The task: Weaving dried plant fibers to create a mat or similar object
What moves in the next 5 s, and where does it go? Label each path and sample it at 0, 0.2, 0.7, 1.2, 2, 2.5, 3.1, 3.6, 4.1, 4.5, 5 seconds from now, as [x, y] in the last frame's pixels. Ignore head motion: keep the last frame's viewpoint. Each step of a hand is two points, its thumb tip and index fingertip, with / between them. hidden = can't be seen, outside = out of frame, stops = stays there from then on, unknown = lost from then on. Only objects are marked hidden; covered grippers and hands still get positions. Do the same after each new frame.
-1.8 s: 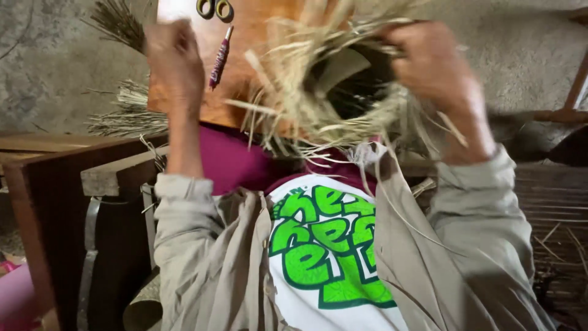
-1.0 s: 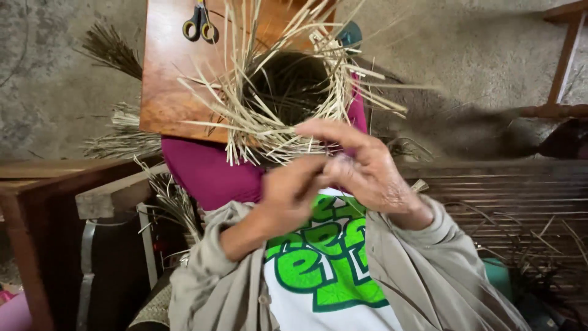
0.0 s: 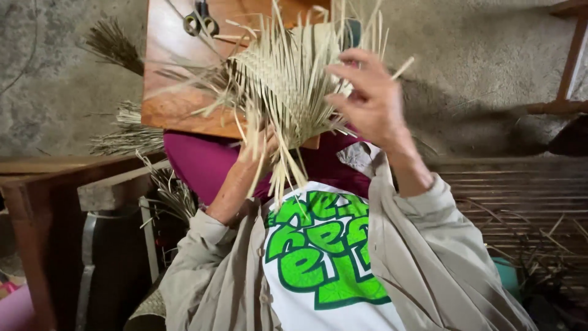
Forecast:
partly woven straw basket: [289, 78] [272, 87] [275, 112] [282, 113] [270, 113] [265, 112] [264, 112] [263, 112] [266, 111] [268, 109] [273, 110]
left hand: [252, 114]/[272, 123] [249, 146]/[254, 138] [243, 137]/[240, 120] [284, 193]/[261, 145] [277, 144]/[262, 146] [274, 141]/[264, 155] [269, 142]/[260, 151] [273, 138]/[264, 149] [274, 137]/[265, 148] [279, 141]/[264, 154] [279, 146]/[266, 157]
right hand: [335, 91]/[335, 70] [303, 108]/[310, 80] [307, 134]/[310, 112] [419, 97]/[395, 82] [305, 154]/[290, 150] [307, 152]/[289, 149] [309, 152]/[286, 140] [307, 153]/[285, 144] [309, 151]/[292, 148] [306, 152]/[292, 150] [306, 151]/[296, 152]

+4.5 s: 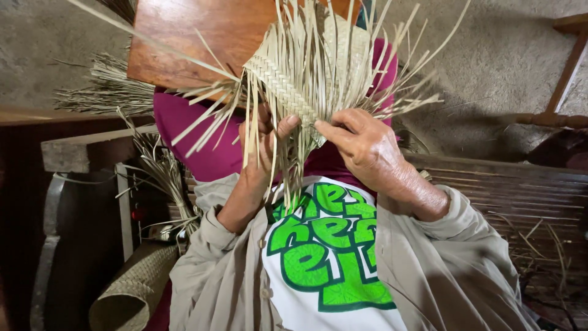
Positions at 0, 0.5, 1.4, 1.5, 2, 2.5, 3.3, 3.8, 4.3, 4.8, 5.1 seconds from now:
partly woven straw basket: [310, 72] [312, 74] [310, 72] [311, 72] [312, 66] [312, 62] [316, 61] [306, 62] [305, 64] [303, 62] [295, 62]
left hand: [304, 115]/[282, 129] [301, 121]/[282, 133] [308, 105]/[291, 119] [302, 110]/[287, 121] [258, 141]/[253, 136] [302, 107]/[295, 102] [312, 122]/[321, 116] [312, 176]/[317, 176] [299, 124]/[295, 120] [312, 158]/[311, 160] [333, 186]/[335, 190]
right hand: [333, 132]/[317, 127] [332, 131]/[318, 131] [333, 133]/[315, 126] [330, 134]/[315, 127] [328, 130]/[323, 120] [330, 123]/[327, 112] [336, 122]/[333, 108] [327, 127]/[323, 117] [323, 129]/[318, 120] [323, 129]/[318, 119] [318, 131]/[313, 122]

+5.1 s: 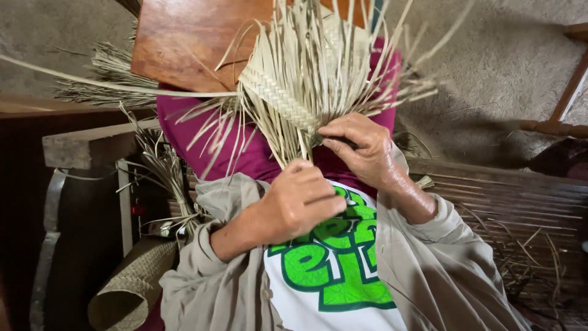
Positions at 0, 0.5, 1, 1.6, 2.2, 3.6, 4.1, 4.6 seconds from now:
left hand: [340, 201]/[341, 203] [312, 179]/[308, 174] [297, 118]/[298, 126] [298, 124]/[298, 125] [299, 125]/[299, 126] [308, 135]/[309, 133] [298, 169]/[301, 170] [298, 110]/[289, 112]

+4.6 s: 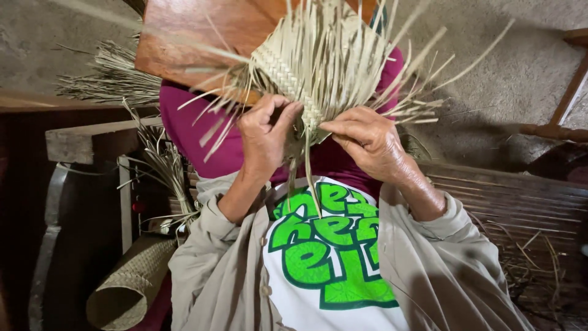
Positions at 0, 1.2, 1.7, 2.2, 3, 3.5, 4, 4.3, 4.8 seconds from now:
partly woven straw basket: [318, 66] [311, 64] [310, 65] [308, 64] [299, 58] [298, 61] [301, 65] stops
left hand: [300, 105]/[292, 108] [296, 131]/[295, 127] [300, 126]/[298, 123] [303, 129]/[301, 115] [306, 157]/[299, 113] [300, 122]/[293, 115] [289, 118]/[287, 110] [295, 124]/[289, 108] [297, 123]/[286, 108]
right hand: [331, 135]/[323, 126] [326, 132]/[323, 122] [325, 131]/[320, 123] [327, 131]/[316, 122] [330, 129]/[309, 110] [324, 132]/[304, 113] [367, 141]/[349, 123] [373, 138]/[357, 121] [375, 140]/[361, 122]

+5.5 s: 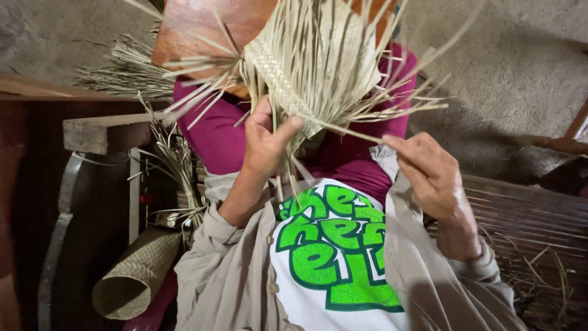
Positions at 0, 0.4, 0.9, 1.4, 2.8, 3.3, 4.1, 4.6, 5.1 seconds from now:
left hand: [303, 118]/[291, 99] [291, 106]/[294, 97] [293, 107]/[287, 101] [295, 108]/[289, 102] [302, 137]/[288, 104] [306, 137]/[312, 131] [311, 120]/[307, 116] stops
right hand: [402, 160]/[388, 141] [366, 149]/[360, 135] [340, 132]/[323, 121] [339, 133]/[321, 122] [329, 126]/[327, 119] stops

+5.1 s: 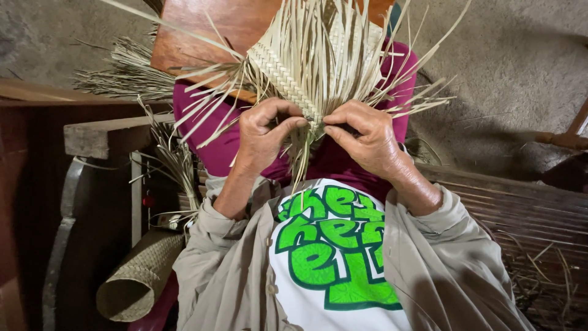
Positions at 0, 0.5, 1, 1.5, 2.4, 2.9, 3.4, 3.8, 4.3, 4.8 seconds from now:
partly woven straw basket: [315, 63] [311, 60] [295, 57] [305, 61] [304, 60] [304, 63] [312, 62] [310, 62] [317, 59] [317, 58]
left hand: [307, 118]/[302, 114] [301, 116]/[290, 106] [301, 136]/[275, 108] [310, 121]/[291, 103] [297, 116]/[283, 99] [293, 113]/[288, 100] [296, 111]/[291, 105] [300, 105]/[301, 107] [303, 115]/[293, 103] [312, 135]/[316, 124]
right hand: [324, 126]/[323, 119] [332, 124]/[317, 113] [337, 124]/[314, 104] [346, 130]/[325, 110] [389, 121]/[389, 106] [331, 127]/[313, 118] [332, 128]/[316, 121] [328, 127]/[317, 120] [328, 123]/[327, 119] [326, 123]/[326, 117]

